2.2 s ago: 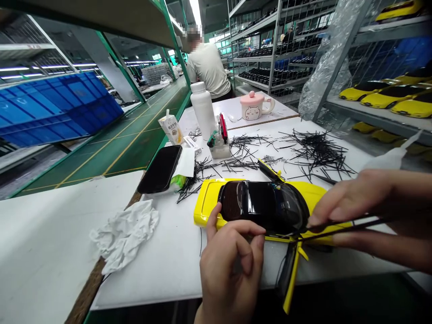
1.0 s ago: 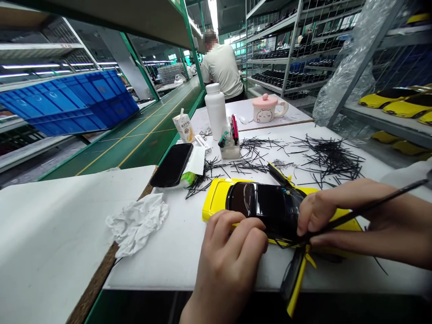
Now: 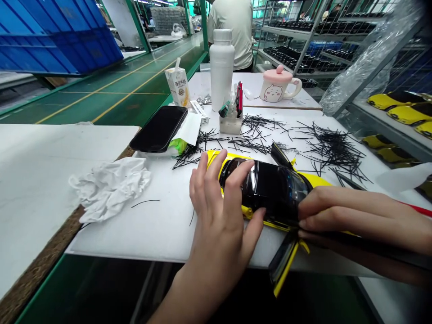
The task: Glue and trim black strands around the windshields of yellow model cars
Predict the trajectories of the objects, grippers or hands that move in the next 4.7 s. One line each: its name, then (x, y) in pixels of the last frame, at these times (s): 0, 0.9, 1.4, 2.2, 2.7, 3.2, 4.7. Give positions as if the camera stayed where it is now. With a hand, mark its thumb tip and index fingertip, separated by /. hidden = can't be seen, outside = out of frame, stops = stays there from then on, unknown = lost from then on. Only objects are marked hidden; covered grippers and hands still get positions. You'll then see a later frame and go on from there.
yellow model car: (270, 192) (267, 190) (266, 189) (259, 190) (257, 190) (254, 187) (260, 192)
black tweezers: (358, 240) (351, 235) (347, 231) (355, 214) (354, 217) (339, 214) hidden
left hand: (248, 203)/(250, 167) (248, 205)/(251, 169) (246, 206)/(245, 170) (240, 207)/(238, 170) (240, 208)/(238, 171) (243, 204)/(233, 168) (236, 202)/(235, 170)
right hand: (309, 241)/(300, 241) (304, 235)/(304, 236) (297, 232)/(303, 233) (293, 218)/(302, 224) (295, 220)/(302, 229) (286, 219)/(292, 223) (345, 181)/(368, 183)

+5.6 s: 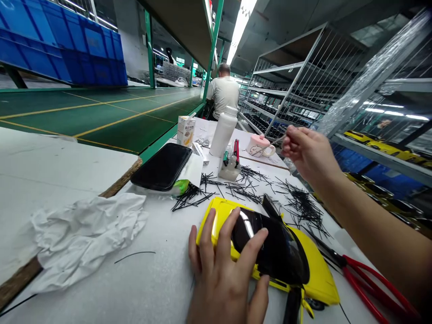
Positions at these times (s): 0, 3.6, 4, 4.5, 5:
yellow model car: (267, 250) (248, 259) (267, 269) (242, 255) (242, 250)
black tweezers: (321, 253) hidden (359, 261) (321, 237) (325, 251)
left hand: (242, 264)/(262, 234) (253, 314)/(218, 253) outside/(255, 265) (236, 320)/(220, 260) (232, 313)/(219, 259)
right hand: (285, 125)/(290, 137) (354, 243)/(344, 233) (326, 259)/(325, 259) (308, 252)/(303, 251) (309, 245)/(305, 260)

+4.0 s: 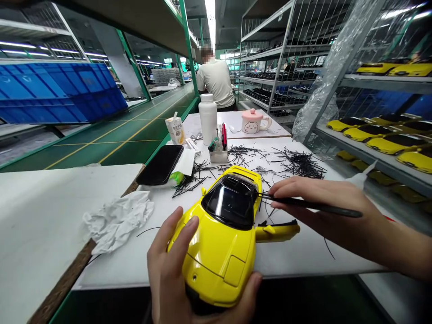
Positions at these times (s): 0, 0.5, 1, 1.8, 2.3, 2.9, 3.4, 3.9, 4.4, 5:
yellow model car: (224, 223) (220, 220) (224, 217) (224, 214) (221, 222) (228, 213) (233, 208) (233, 208) (223, 218) (228, 219)
black tweezers: (311, 204) (279, 192) (287, 203) (276, 175) (286, 171) (309, 165) (331, 156) (297, 194) (298, 184) (313, 158)
thin curved black strand: hidden hidden hidden hidden hidden (259, 212) (275, 190) (183, 212) stops
left hand: (235, 259)/(196, 219) (219, 262)/(190, 223) (219, 259)/(197, 224) (217, 254)/(210, 217) (246, 198)/(260, 201) (257, 210)/(260, 198) (262, 189)/(244, 187) (229, 175)/(214, 173) (224, 180)/(238, 175) (251, 194)/(254, 192)
right hand: (276, 208)/(275, 208) (259, 206)/(259, 206) (269, 201)/(265, 213) (261, 199)/(261, 196) (275, 194)/(273, 187) (300, 179)/(298, 174) (314, 171)/(317, 166) (275, 207)/(271, 209) (275, 203)/(273, 199) (298, 173)/(301, 178)

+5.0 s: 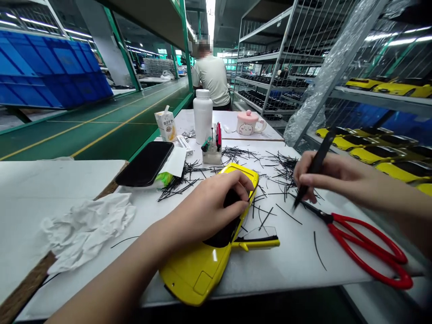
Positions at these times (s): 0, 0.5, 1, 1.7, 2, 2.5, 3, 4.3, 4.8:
black tweezers: (314, 168) (302, 222) stops
short black trim strand: hidden (258, 192) (254, 190) (250, 184) (249, 183) (252, 185) (252, 186) (258, 190) (261, 196)
left hand: (247, 202)/(250, 201) (257, 194)/(257, 183) (256, 190)/(256, 185) (252, 186)/(248, 184) (251, 186)/(247, 181) (250, 187)/(250, 182) (250, 189)/(251, 185) (260, 191)/(258, 188) (265, 197)/(264, 193)
right hand: (297, 182)/(298, 187) (301, 189)/(310, 197) (266, 179)/(269, 177) (254, 173)/(257, 171) (261, 166)/(263, 164) (278, 174)/(260, 172) (267, 172)/(270, 171) (276, 175)/(273, 180) (273, 189)/(266, 196)

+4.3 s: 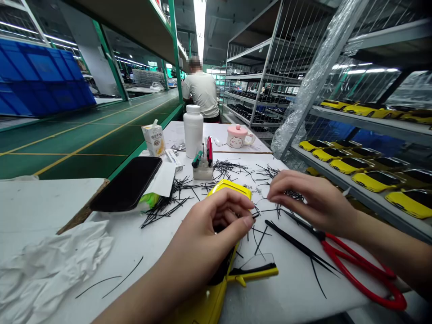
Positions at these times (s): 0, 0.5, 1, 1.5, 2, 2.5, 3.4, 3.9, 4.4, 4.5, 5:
yellow model car: (215, 257) (215, 257) (215, 257) (215, 257) (215, 257) (215, 257) (211, 262) (209, 264) (208, 267) stops
short black trim strand: (255, 216) (260, 224) (259, 226) (261, 227) (264, 226) (259, 224) (248, 237) (238, 248) (236, 252) (236, 251) (249, 250)
left hand: (258, 217)/(256, 214) (263, 225)/(262, 219) (263, 226)/(258, 218) (267, 230)/(263, 221) (248, 225)/(259, 224) (242, 224)/(251, 225) (234, 225)/(243, 213) (230, 214)/(238, 195) (231, 208)/(239, 194) (230, 209)/(239, 194) (243, 243)/(255, 237)
right hand: (272, 196)/(269, 202) (271, 216)/(265, 226) (265, 223)/(260, 228) (266, 225)/(265, 236) (275, 224)/(279, 234) (278, 219)/(284, 229) (258, 239)/(254, 250) (247, 250)/(237, 259) (245, 254)/(236, 260) (245, 254)/(236, 260) (257, 255)/(250, 260)

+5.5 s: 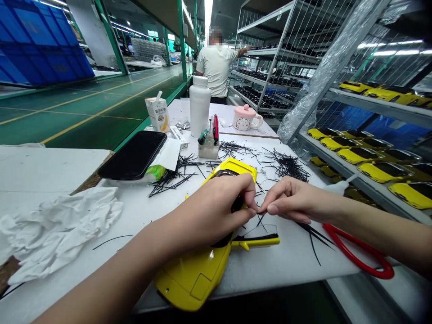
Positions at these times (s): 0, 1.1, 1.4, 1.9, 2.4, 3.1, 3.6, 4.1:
red-handled scissors: (346, 239) (351, 239) (323, 240) (315, 239) (350, 223) (323, 219) stops
white glue squeeze bottle: (335, 190) (335, 190) (335, 190) (335, 190) (335, 190) (335, 171) (268, 192) (269, 191)
short black trim strand: (258, 212) (256, 195) (258, 199) (256, 199) (257, 194) (244, 189) stops
left hand: (251, 210)/(245, 210) (250, 195)/(237, 198) (249, 197)/(236, 199) (250, 199)/(233, 198) (251, 196)/(233, 197) (246, 188)/(223, 187) stops
right hand: (262, 216)/(253, 220) (355, 255)/(351, 215) (321, 249)/(318, 223) (314, 248)/(309, 223) (346, 232)/(340, 210) (305, 174)/(309, 170) (250, 194)/(255, 208) (248, 192)/(257, 207)

